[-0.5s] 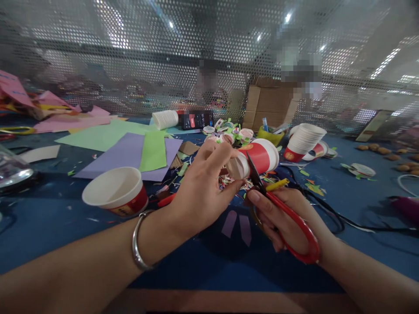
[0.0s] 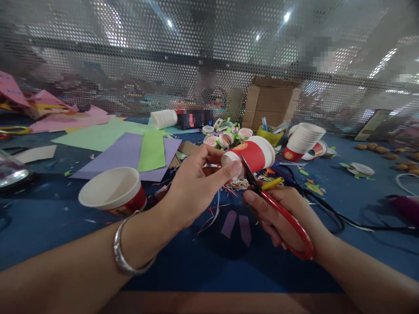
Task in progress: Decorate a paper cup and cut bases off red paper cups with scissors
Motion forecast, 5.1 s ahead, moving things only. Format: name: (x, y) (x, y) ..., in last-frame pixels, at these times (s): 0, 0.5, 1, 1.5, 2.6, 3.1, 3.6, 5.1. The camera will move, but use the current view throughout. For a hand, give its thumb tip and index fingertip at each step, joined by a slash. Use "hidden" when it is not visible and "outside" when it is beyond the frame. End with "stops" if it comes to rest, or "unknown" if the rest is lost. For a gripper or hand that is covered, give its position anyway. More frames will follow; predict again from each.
red and yellow handled scissors: (261, 191) (264, 196) (265, 196) (266, 197) (267, 196) (264, 193) (265, 197) (267, 198)
red paper cup: (254, 155) (258, 155) (259, 156) (260, 161) (263, 161) (260, 159) (262, 156) (264, 158)
left hand: (244, 164)/(228, 161) (248, 170)/(234, 161) (251, 174)/(239, 162) (245, 180)/(247, 169) (246, 183)/(248, 168) (248, 167)/(235, 157) (252, 178)/(239, 163) (252, 179)/(239, 165)
right hand: (238, 195)/(269, 229) (245, 197)/(277, 239) (242, 201)/(275, 237) (248, 195)/(276, 242) (247, 198)/(278, 246) (244, 195)/(278, 238) (246, 200)/(270, 231) (244, 200)/(278, 239)

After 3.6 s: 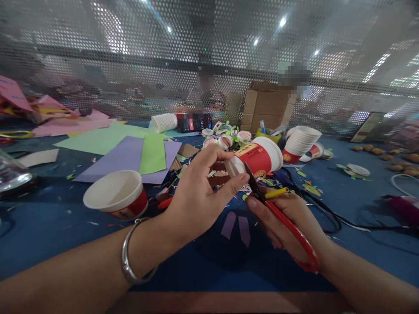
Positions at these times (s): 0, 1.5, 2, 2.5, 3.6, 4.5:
left hand: (250, 179)/(237, 166) (250, 180)/(238, 167) (250, 182)/(243, 161) (249, 177)/(235, 160) (251, 173)/(237, 168) (252, 182)/(241, 177)
right hand: (244, 200)/(268, 230) (243, 200)/(275, 238) (245, 198)/(272, 233) (244, 202)/(268, 233) (244, 202)/(264, 228) (243, 207)/(260, 227)

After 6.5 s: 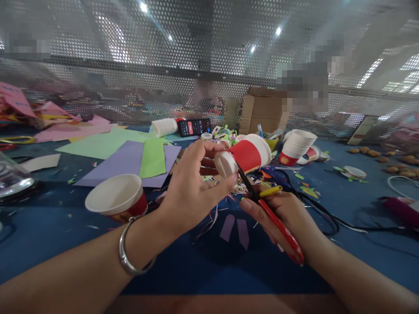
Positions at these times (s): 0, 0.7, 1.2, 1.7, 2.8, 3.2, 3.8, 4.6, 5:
red paper cup: (247, 155) (252, 160) (253, 162) (255, 163) (249, 166) (246, 162) (245, 160) (253, 156) (252, 155)
left hand: (237, 179)/(224, 153) (240, 184)/(231, 162) (240, 187)/(236, 163) (244, 189)/(236, 167) (245, 188)/(233, 175) (239, 185)/(230, 171) (239, 185)/(228, 170) (236, 185)/(227, 167) (232, 183)/(230, 162)
right hand: (236, 205)/(255, 220) (238, 207)/(253, 222) (239, 206)/(263, 231) (237, 207)/(265, 237) (234, 205)/(254, 226) (236, 202)/(267, 236) (241, 197)/(271, 240) (242, 198)/(272, 234) (240, 207)/(269, 233)

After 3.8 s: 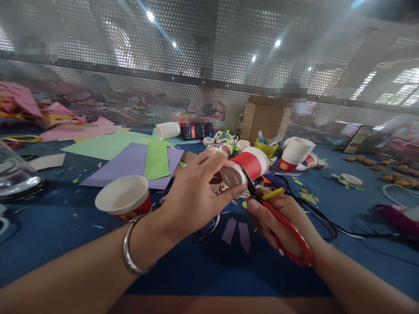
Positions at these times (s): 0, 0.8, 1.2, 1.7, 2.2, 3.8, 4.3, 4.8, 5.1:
red and yellow handled scissors: (261, 200) (263, 200) (265, 202) (261, 202) (278, 184) (318, 147) (324, 130) (294, 150) (269, 167)
red paper cup: (249, 165) (257, 161) (256, 161) (249, 161) (230, 163) (277, 151) (304, 135) (301, 142) (301, 142)
white paper cup base: hidden hidden hidden hidden (214, 159) (223, 186) (223, 179) (225, 178) (225, 172)
left hand: (243, 188)/(233, 173) (240, 188)/(232, 171) (236, 186)/(235, 166) (223, 177)/(231, 160) (217, 161)/(214, 157) (227, 188)/(224, 182) (227, 176)/(223, 172) (227, 170)/(228, 167) (224, 177)/(224, 161)
right hand: (245, 200)/(273, 242) (246, 200)/(274, 236) (244, 209)/(271, 235) (241, 211)/(274, 242) (259, 183)/(282, 220) (298, 147)/(307, 164) (320, 132)/(325, 131) unknown

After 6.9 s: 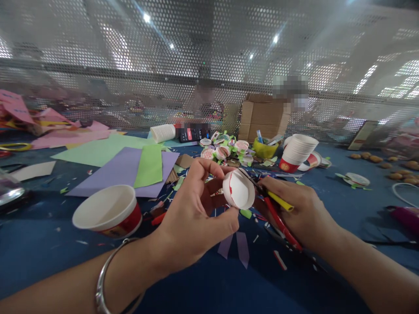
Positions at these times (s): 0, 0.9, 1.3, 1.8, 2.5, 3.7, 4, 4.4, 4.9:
red and yellow handled scissors: (266, 195) (269, 196) (266, 195) (267, 194) (270, 198) (271, 202) (272, 203) (271, 203) (272, 198)
white paper cup base: (238, 188) (239, 185) (237, 184) (238, 184) (244, 194) (240, 198) (244, 202) (243, 204) (243, 194)
left hand: (241, 215)/(220, 183) (239, 201)/(221, 178) (233, 197)/(221, 172) (232, 199)/(222, 172) (233, 203)/(231, 181) (228, 198)/(227, 186) (231, 204)/(231, 188) (229, 201)/(232, 189) (243, 203)/(239, 182)
right hand: (260, 196)/(256, 195) (267, 196)/(260, 197) (266, 196)/(259, 197) (273, 196)/(262, 197) (273, 201)/(262, 199) (280, 205)/(259, 195) (280, 207)/(257, 194) (278, 207)/(258, 197) (274, 200)/(263, 198)

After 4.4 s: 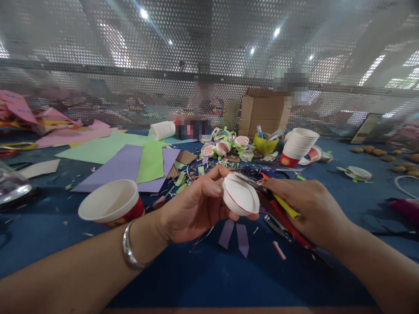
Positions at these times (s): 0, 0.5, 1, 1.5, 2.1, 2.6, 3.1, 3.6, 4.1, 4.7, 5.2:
white paper cup base: (241, 194) (241, 184) (246, 193) (243, 188) (243, 192) (240, 185) (243, 190) (242, 187) (243, 189) (245, 192) (246, 198)
left hand: (227, 191)/(230, 180) (240, 192)/(237, 173) (248, 207)/(240, 186) (240, 190)/(235, 175) (235, 187)/(244, 186) (243, 197)/(239, 175) (245, 203)/(238, 184) (241, 196)/(239, 178) (243, 200)/(241, 180) (240, 195)/(241, 184) (241, 201)/(243, 186)
right hand: (277, 199)/(257, 190) (273, 192)/(262, 191) (275, 193)/(262, 191) (274, 192)/(265, 193) (282, 197)/(260, 189) (271, 192)/(265, 193) (279, 196)/(260, 189) (268, 191)/(261, 190) (274, 193)/(263, 193) (286, 198)/(264, 191) (280, 199)/(263, 194)

